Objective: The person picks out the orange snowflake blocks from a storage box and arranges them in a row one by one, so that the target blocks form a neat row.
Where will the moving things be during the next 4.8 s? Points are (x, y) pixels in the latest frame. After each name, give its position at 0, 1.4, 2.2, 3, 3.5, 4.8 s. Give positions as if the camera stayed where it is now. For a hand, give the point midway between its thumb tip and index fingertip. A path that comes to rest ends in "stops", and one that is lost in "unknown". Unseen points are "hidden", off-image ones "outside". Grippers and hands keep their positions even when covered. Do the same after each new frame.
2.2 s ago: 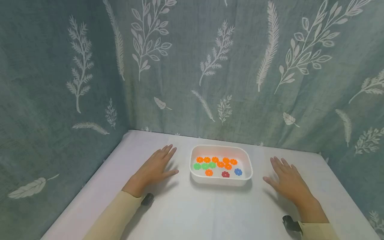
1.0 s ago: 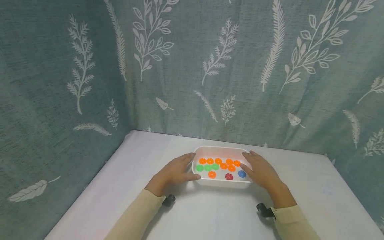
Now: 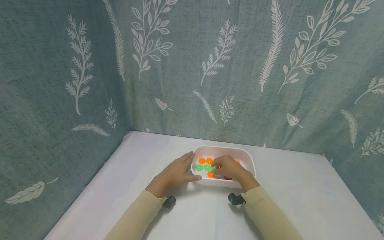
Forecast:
white plastic storage box: (223, 166) (223, 166) (224, 166) (218, 165) (213, 163) (214, 164)
orange snowflake block: (211, 174) (217, 169) (246, 165) (246, 163) (245, 162) (253, 168)
left hand: (193, 163) (192, 164) (195, 165) (188, 162) stops
right hand: (207, 170) (213, 169) (242, 164) (243, 161) (241, 160) (250, 165)

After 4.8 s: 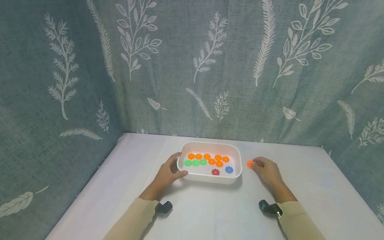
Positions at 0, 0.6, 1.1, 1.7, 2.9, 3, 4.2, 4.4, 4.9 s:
right hand: (247, 162) (246, 164) (246, 165) (243, 157) (214, 162) (215, 163) (216, 167) (215, 166) (213, 160)

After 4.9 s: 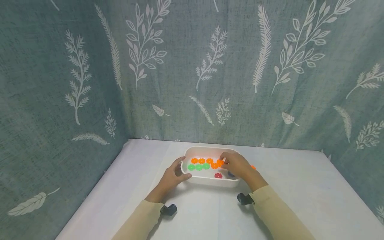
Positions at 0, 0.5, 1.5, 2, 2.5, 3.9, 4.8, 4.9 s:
orange snowflake block: (220, 163) (229, 158) (243, 159) (253, 159) (259, 164) (261, 168) stops
right hand: (216, 163) (224, 158) (239, 158) (248, 158) (255, 163) (257, 166) stops

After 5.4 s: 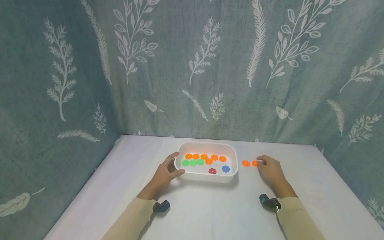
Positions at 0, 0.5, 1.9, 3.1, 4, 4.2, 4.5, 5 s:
orange snowflake block: (209, 161) (209, 161) (209, 161) (211, 161) (215, 153) (220, 151) (228, 152) (240, 155)
right hand: (253, 160) (241, 152) (205, 159) (205, 162) (208, 153) (213, 151) (221, 152) (234, 154)

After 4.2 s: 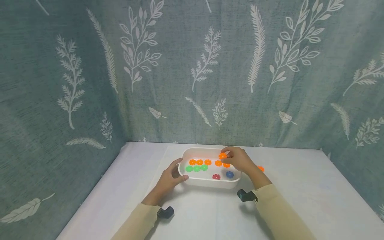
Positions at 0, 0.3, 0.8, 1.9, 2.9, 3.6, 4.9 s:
orange snowflake block: (223, 156) (231, 156) (244, 160) (269, 166) (269, 168) stops
right hand: (216, 156) (224, 157) (237, 159) (262, 165) (264, 168) (263, 168) (261, 165)

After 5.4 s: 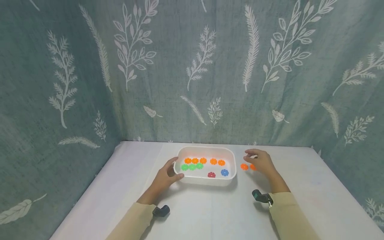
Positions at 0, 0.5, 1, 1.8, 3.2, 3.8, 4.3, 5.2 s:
orange snowflake block: (221, 163) (221, 163) (221, 163) (221, 166) (227, 155) (244, 156) (259, 159) (270, 164)
right hand: (239, 154) (223, 153) (216, 162) (216, 164) (225, 152) (241, 153) (256, 156) (267, 161)

